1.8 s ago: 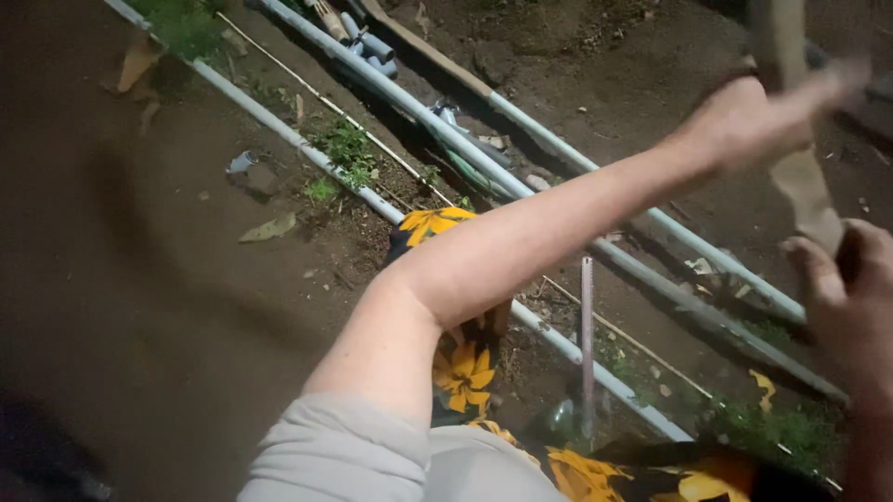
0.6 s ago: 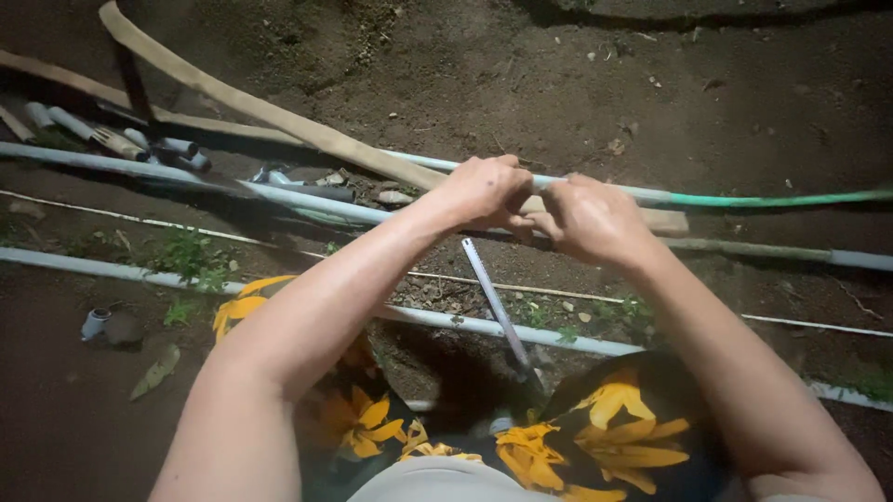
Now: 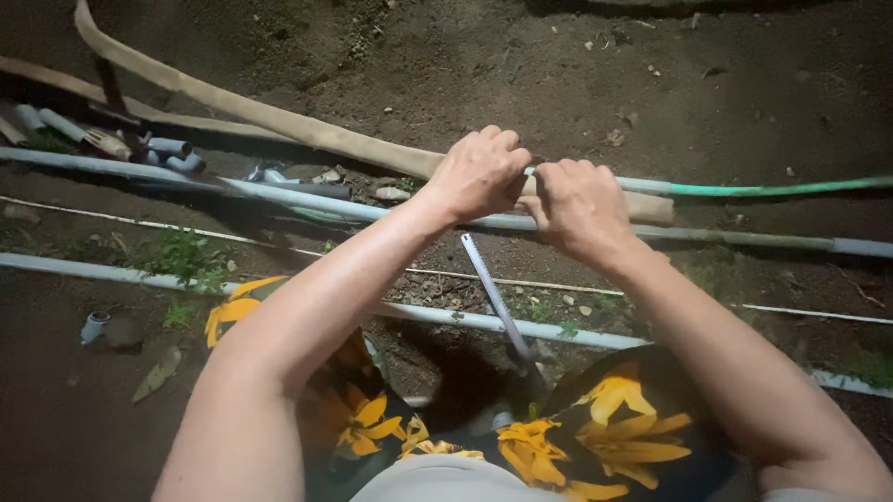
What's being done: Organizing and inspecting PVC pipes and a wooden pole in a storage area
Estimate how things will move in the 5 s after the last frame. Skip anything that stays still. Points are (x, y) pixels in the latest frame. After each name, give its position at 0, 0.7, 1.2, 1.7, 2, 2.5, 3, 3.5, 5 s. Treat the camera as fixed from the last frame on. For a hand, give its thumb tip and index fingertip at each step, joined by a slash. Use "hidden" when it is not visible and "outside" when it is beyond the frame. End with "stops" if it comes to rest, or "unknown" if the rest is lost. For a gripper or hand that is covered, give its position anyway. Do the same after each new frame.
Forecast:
tan flat hose: (349, 144) (349, 153) (320, 178) (322, 184) (321, 157) (335, 176) (332, 182) (345, 147) (418, 187)
left hand: (517, 177)/(508, 172) (506, 182)/(499, 167) (530, 213)/(513, 188) (518, 201)/(506, 189) (504, 200)/(498, 169) (510, 209)/(514, 178) (530, 196)/(521, 195) (461, 176)/(463, 139) (506, 232)/(511, 196)
right hand: (525, 203)/(542, 182) (522, 188)/(529, 178) (532, 208)/(544, 194) (528, 213)/(532, 198) (526, 196)/(538, 175) (551, 207)/(553, 173) (531, 213)/(548, 194) (606, 164)/(614, 138) (530, 232)/(531, 200)

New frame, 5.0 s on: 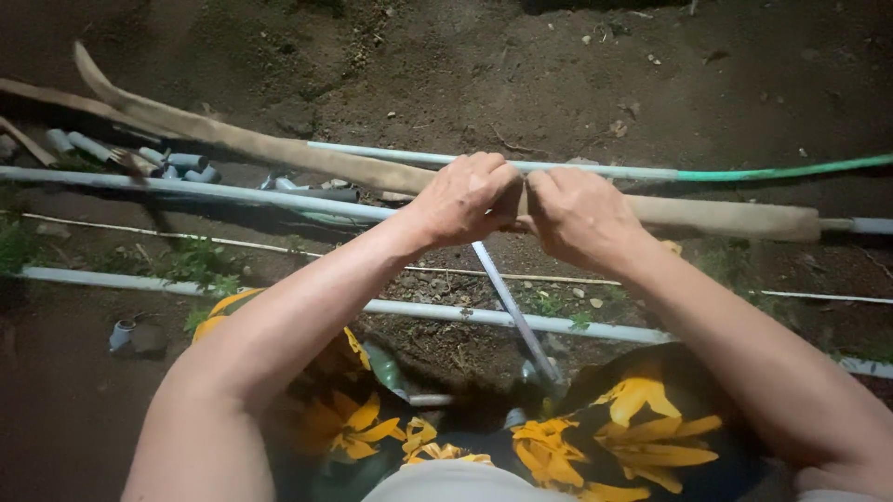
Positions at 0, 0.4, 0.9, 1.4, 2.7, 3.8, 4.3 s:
tan flat hose: (419, 181) (411, 151) (422, 169) (418, 175) (505, 107) (434, 32) (486, 97)
left hand: (508, 222)/(510, 185) (508, 197)/(510, 161) (504, 206)/(501, 172) (522, 208)/(513, 180) (547, 153)/(544, 104) (531, 95)/(517, 42) (551, 161)/(544, 110)
right hand: (530, 219)/(530, 188) (535, 205)/(541, 168) (525, 209)/(533, 173) (536, 203)/(542, 185) (550, 185)/(550, 140) (735, 174)/(741, 84) (548, 194)/(556, 147)

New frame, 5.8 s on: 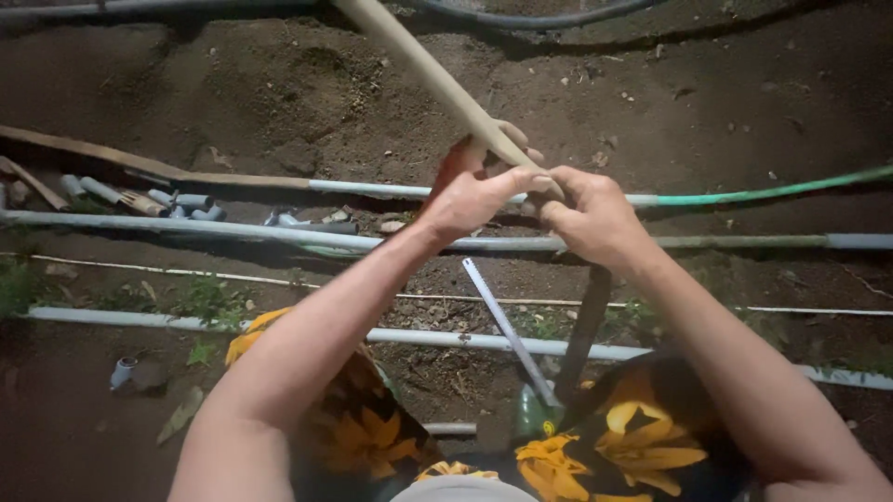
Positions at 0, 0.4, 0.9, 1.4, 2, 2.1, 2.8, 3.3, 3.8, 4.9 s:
tan flat hose: (488, 132) (491, 138) (494, 138) (505, 146) (514, 154) (515, 154) (520, 150) (518, 145) (513, 135) (496, 139)
left hand: (546, 177)/(526, 139) (538, 178)/(529, 135) (536, 183)/(534, 147) (548, 168)/(537, 148) (548, 175)/(542, 151) (551, 172)/(544, 157) (550, 156)/(540, 140) (561, 151)/(548, 147) (560, 146)/(543, 143) (358, 54)/(398, 62)
right hand: (537, 210)/(529, 190) (527, 198)/(522, 183) (534, 193)/(539, 185) (546, 183)/(543, 193) (545, 180)/(548, 177) (545, 184)/(549, 180) (557, 185)/(557, 174) (549, 183)/(557, 182) (545, 189)/(556, 177) (564, 198)/(564, 172)

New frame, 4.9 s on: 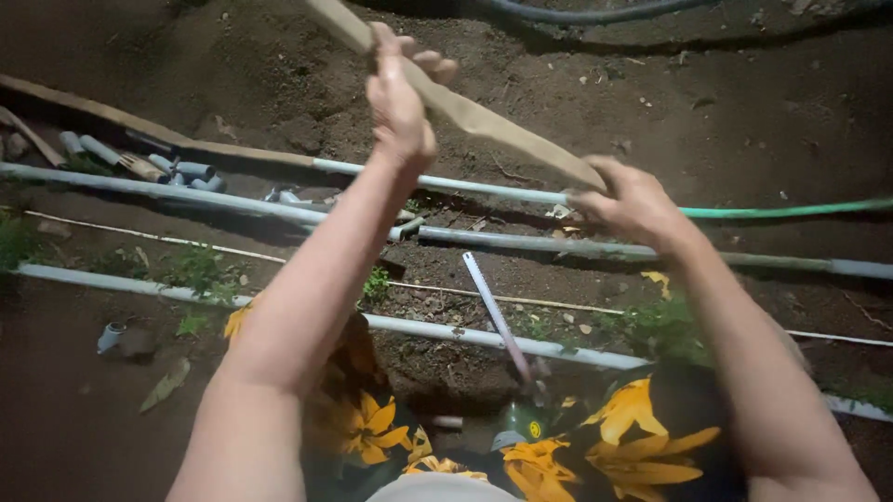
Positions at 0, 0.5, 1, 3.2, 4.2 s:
tan flat hose: (509, 134) (518, 142) (512, 137) (383, 217) (323, 225)
left hand: (373, 31)/(415, 44) (471, 62)/(499, 96) (468, 40)/(488, 87) (165, 160)/(178, 164) (223, 179)/(229, 184)
right hand: (573, 201)/(575, 175) (515, 168)/(532, 140) (502, 163)/(527, 144) (576, 285)/(600, 272) (473, 288)/(481, 283)

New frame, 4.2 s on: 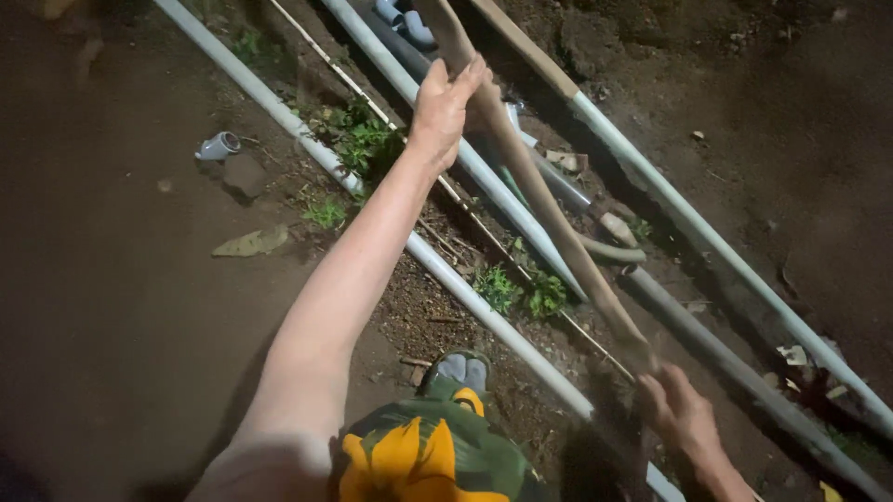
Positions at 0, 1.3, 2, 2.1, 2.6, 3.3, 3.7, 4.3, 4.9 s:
tan flat hose: (537, 195) (502, 182) outside (882, 368) (819, 383) (814, 435) (801, 438) (794, 450) (802, 454)
long light gray PVC pipe: (398, 77) (398, 77) (398, 77) (398, 77) (398, 77) (398, 77) (398, 77) (398, 77) (468, 134)
left hand: (478, 62)/(464, 62) (430, 63)/(420, 62) (603, 227)/(609, 204) (597, 283)/(600, 267) (601, 313)/(599, 276) (597, 310)/(615, 286) (607, 306)/(584, 293) (601, 312)/(582, 302) (556, 270)/(574, 245)
right hand: (645, 381)/(649, 374) (553, 320)/(563, 280) (814, 367)/(811, 377) (778, 343)/(787, 352) (670, 299)/(669, 300) (599, 335)/(619, 310) (609, 313)/(601, 305) (612, 329)/(607, 321) (629, 343)/(630, 328)

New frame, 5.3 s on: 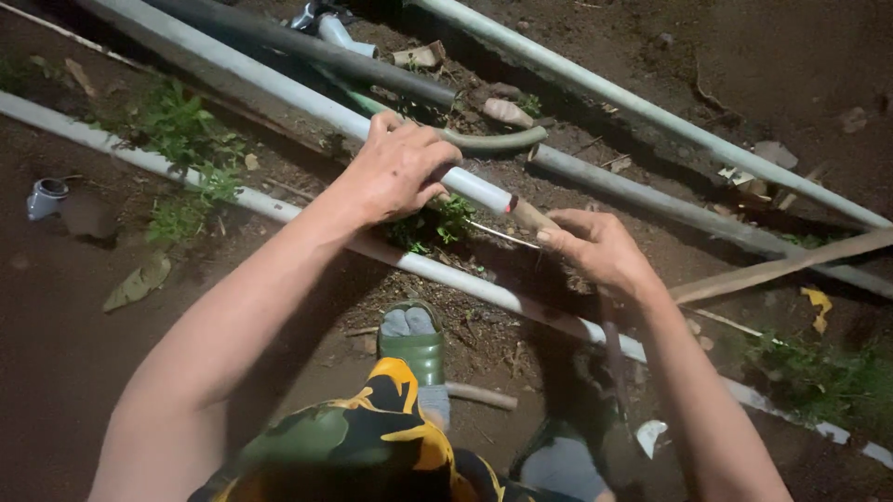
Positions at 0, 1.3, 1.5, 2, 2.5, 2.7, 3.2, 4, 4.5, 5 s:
tan flat hose: (739, 278) (726, 274) (723, 284) (726, 287) (734, 298) (737, 290) (786, 241) (805, 209) (814, 234) (778, 222)
long light gray PVC pipe: (265, 75) (261, 82) (260, 84) (260, 101) (256, 106) (260, 98) (242, 10) outside outside (227, 13)
left hand: (442, 195)/(450, 161) (443, 204)/(450, 168) (442, 212)/(448, 175) (445, 225)/(447, 188) (449, 237)/(442, 202) (451, 225)/(448, 193) (485, 141)/(499, 93) (494, 108)/(501, 54) (490, 127)/(497, 77) (478, 152)/(485, 109)
right hand: (540, 234)/(544, 213) (532, 241)/(534, 220) (531, 247)/(530, 231) (516, 249)/(506, 239) (506, 258)/(503, 240) (513, 249)/(510, 234) (541, 156)/(541, 153) (576, 121)/(554, 112) (562, 130)/(540, 134) (543, 160)/(543, 151)

